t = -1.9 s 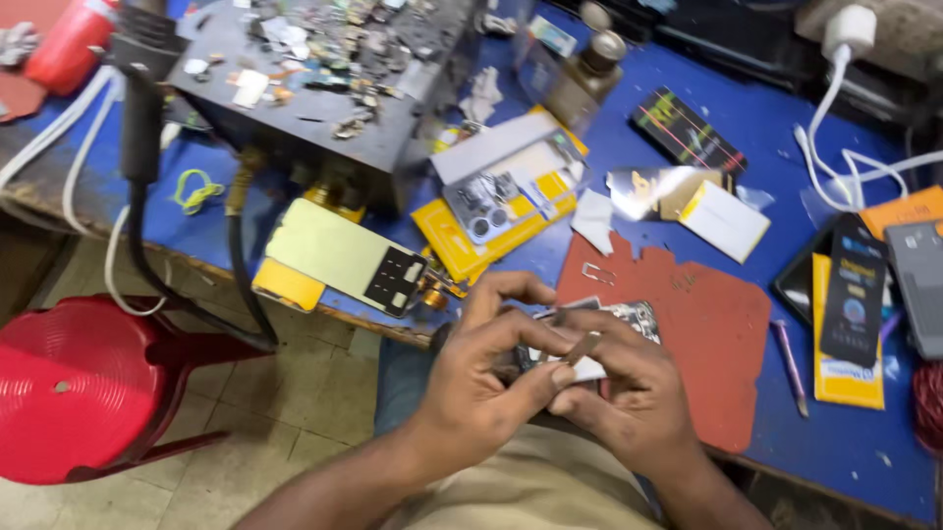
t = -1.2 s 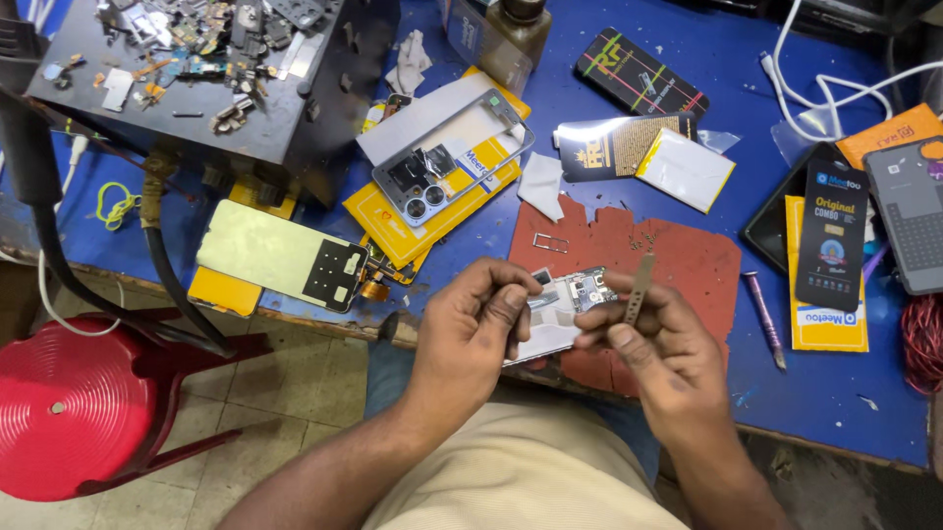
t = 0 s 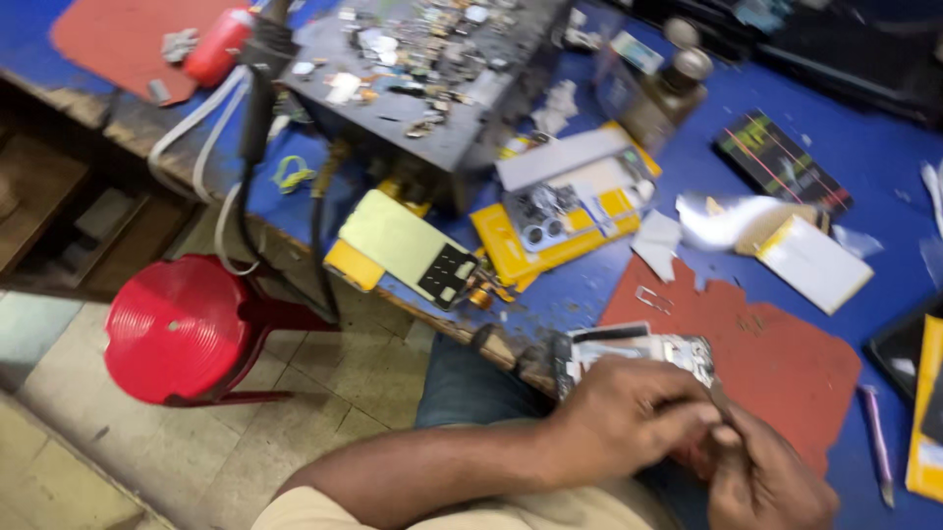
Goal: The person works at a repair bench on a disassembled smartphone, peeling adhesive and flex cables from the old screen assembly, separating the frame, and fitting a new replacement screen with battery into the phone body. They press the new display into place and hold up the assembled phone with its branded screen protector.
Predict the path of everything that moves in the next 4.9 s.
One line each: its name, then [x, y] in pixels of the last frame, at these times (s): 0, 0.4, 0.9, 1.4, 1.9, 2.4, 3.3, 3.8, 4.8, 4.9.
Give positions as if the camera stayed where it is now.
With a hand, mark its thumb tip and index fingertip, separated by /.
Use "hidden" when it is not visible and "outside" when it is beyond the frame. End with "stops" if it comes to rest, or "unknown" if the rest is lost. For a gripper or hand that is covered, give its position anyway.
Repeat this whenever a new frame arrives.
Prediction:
smartphone body frame: [634, 361] [634, 361] [634, 361] [634, 361] [714, 495] [729, 471] [785, 402] [807, 357] [861, 268] [864, 263]
silver perforated tweezers: [721, 405] [800, 451] [866, 494] outside outside stops
thin metal scraper blade: hidden hidden hidden hidden outside outside [906, 421] [883, 334] [929, 217] [930, 206]
left hand: [708, 416]/[710, 409] [785, 492]/[773, 476] outside outside outside/[800, 520] outside/[865, 458] [910, 443]/[854, 327] [940, 366]/[871, 285] outside/[910, 174] outside/[912, 168]
right hand: [732, 423]/[733, 401] [780, 437]/[769, 436] [839, 460]/[839, 454] outside outside outside [920, 439]/[942, 420] [891, 350]/[908, 332] [934, 234]/outside [935, 220]/outside

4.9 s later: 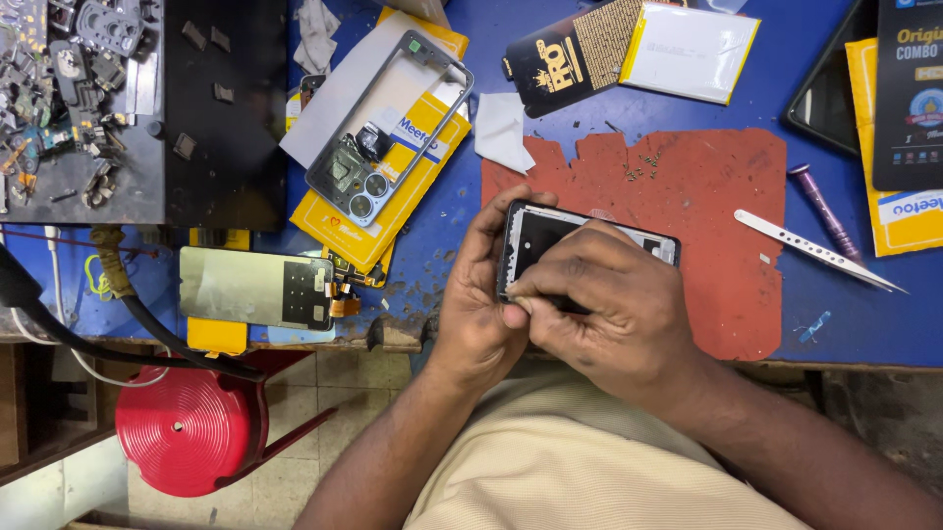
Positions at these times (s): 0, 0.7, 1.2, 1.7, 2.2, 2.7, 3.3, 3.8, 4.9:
smartphone body frame: [586, 253] [583, 193] [549, 272] [544, 276] [542, 266] [549, 228] [551, 210] [565, 230] [649, 295]
thin metal scraper blade: [508, 294] [516, 229] [513, 161] [512, 175] [514, 198] [515, 266] [517, 320] [639, 290] hidden
left hand: [520, 315]/[523, 190] [518, 233]/[540, 125] [468, 175]/[549, 127] [479, 164]/[560, 134] [481, 149]/[564, 126] [488, 121]/[570, 114] [495, 100]/[577, 97] [536, 98]/[634, 107] [600, 368]/[585, 225]
right hand: [527, 302]/[529, 283] [536, 234]/[535, 213] [534, 172]/[531, 148] [528, 184]/[527, 166] [533, 208]/[531, 186] [537, 272]/[534, 255] [534, 323]/[523, 302] [655, 287]/[644, 271] [682, 305]/[689, 288]

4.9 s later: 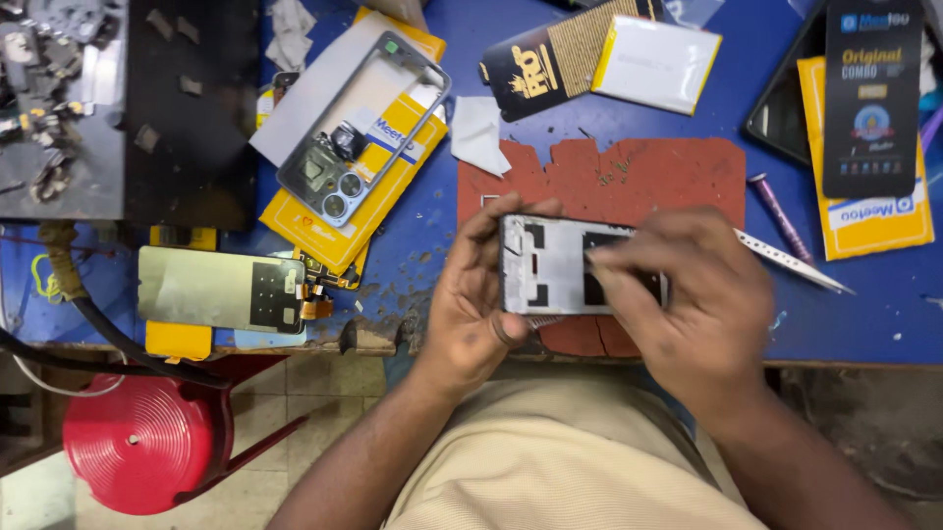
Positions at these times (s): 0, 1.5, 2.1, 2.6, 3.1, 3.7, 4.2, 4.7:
smartphone body frame: [581, 268] [640, 279] [635, 323] [595, 381] [619, 417] [656, 464] [662, 484] [636, 463]
thin metal scraper blade: hidden [555, 320] [658, 269] [612, 318] [585, 338] [611, 378] [621, 396] [613, 436]
left hand: [517, 328]/[516, 197] [565, 345]/[571, 212] [551, 348]/[577, 210] [508, 289]/[600, 267] [544, 312]/[625, 279] [579, 357]/[659, 317] [594, 376]/[673, 333] [585, 350]/[674, 338]
right hand: [608, 273]/[613, 256] [575, 331]/[572, 311] [678, 280]/[678, 267] [634, 331]/[637, 312] [607, 346]/[609, 330] [631, 388]/[635, 375] [643, 406]/[642, 394] [631, 442]/[633, 434]

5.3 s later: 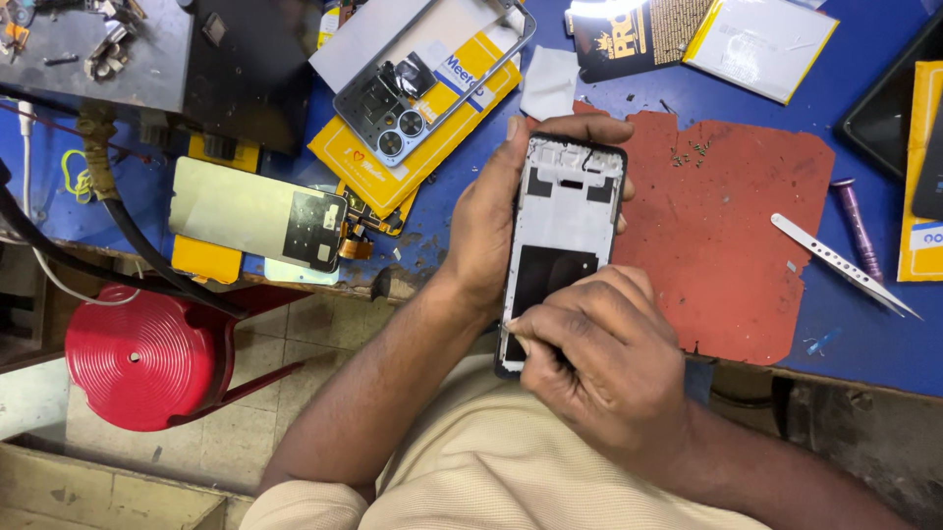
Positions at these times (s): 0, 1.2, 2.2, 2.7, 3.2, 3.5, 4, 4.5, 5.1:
smartphone body frame: [563, 250] [501, 168] [543, 205] [553, 227] [538, 283] [546, 304] [538, 298] [528, 293] [549, 327]
thin metal scraper blade: [510, 327] hidden hidden hidden hidden [565, 276] [575, 262] [571, 275] [576, 263]
left hand: [506, 116]/[614, 134] [434, 189]/[520, 68] [525, 337]/[588, 192] [533, 356]/[606, 207] [519, 440]/[586, 326] [544, 426]/[579, 429] [546, 438]/[560, 421] [504, 466]/[535, 391] [548, 406]/[562, 461]
right hand: [526, 336]/[527, 320] [641, 240]/[640, 212] [577, 259]/[578, 228] [571, 276]/[577, 249] [577, 284]/[580, 256] [575, 292]/[578, 268] [592, 277]/[589, 254] [582, 289]/[582, 266] [591, 279]/[591, 258]

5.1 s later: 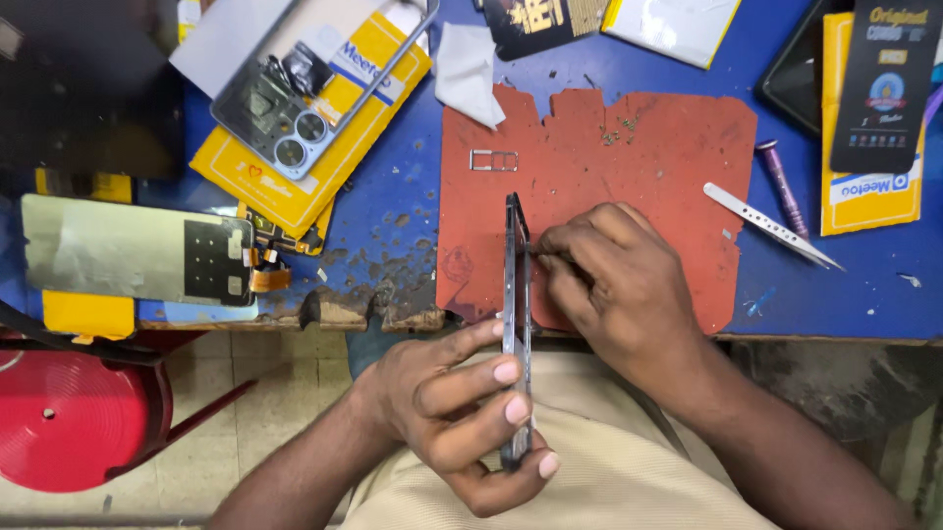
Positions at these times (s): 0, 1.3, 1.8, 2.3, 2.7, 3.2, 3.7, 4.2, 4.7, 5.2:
smartphone body frame: [516, 324] [532, 256] [523, 247] [526, 249] [522, 250] [518, 245] [517, 242] [559, 364] [565, 346] [503, 398]
thin metal scraper blade: [535, 253] hidden hidden hidden hidden hidden hidden [624, 315] stops
left hand: [524, 403]/[546, 461] [520, 402]/[529, 421] [512, 380]/[519, 391] [517, 387]/[521, 394] [514, 385]/[518, 392] [508, 377]/[516, 386] [504, 372]/[506, 380] [569, 503]/[427, 479] [543, 467]/[477, 519] [432, 482]/[431, 254]
right hand: [551, 267]/[549, 247] [559, 298]/[560, 292] [552, 292]/[545, 276] [546, 321]/[544, 307] [539, 343]/[539, 328] [538, 352]/[537, 334] [543, 374]/[538, 355] [638, 332]/[653, 298] [607, 456]/[563, 369] [580, 393]/[537, 348]

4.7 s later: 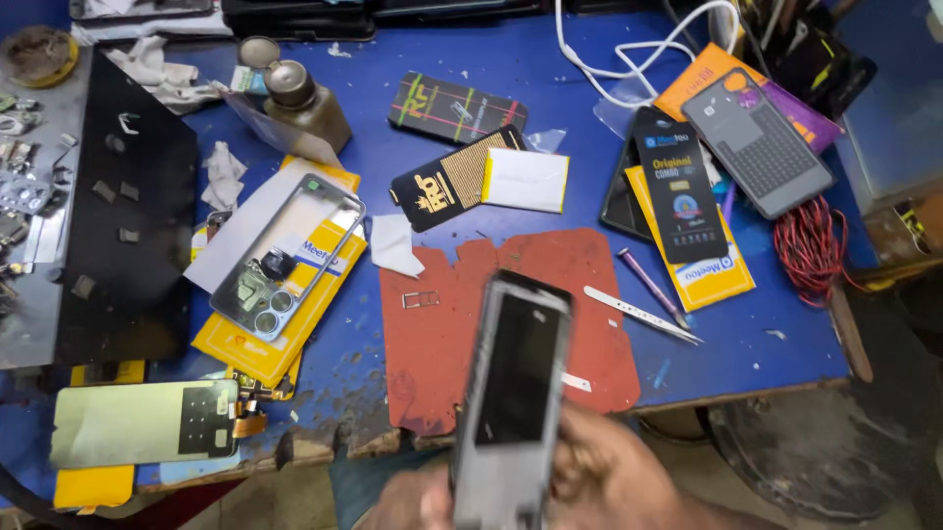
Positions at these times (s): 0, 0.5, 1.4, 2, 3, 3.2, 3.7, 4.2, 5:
smartphone body frame: [511, 405] [474, 468] [452, 405] [463, 377] [443, 389] [450, 399] [445, 402] [365, 371] [369, 373]
purple cleaning brush: [728, 202] [735, 189] [744, 174] [656, 254] [385, 339] [453, 309] [433, 298] [486, 320] [501, 352]
left hand: [520, 529]/outside outside/[392, 348] [387, 453]/[391, 318] [417, 434]/[413, 303] [396, 455]/[397, 307] [379, 453]/[411, 309] [379, 451]/[414, 313] [317, 444]/[294, 304] [305, 436]/[282, 301]
right hand: [568, 499]/[518, 429] [549, 458]/[507, 427] [746, 198]/[764, 183] [676, 275]/[682, 253] [470, 337]/[463, 325] [502, 314]/[506, 309] [485, 305]/[488, 299] [541, 323]/[538, 312] [555, 352]/[553, 338]

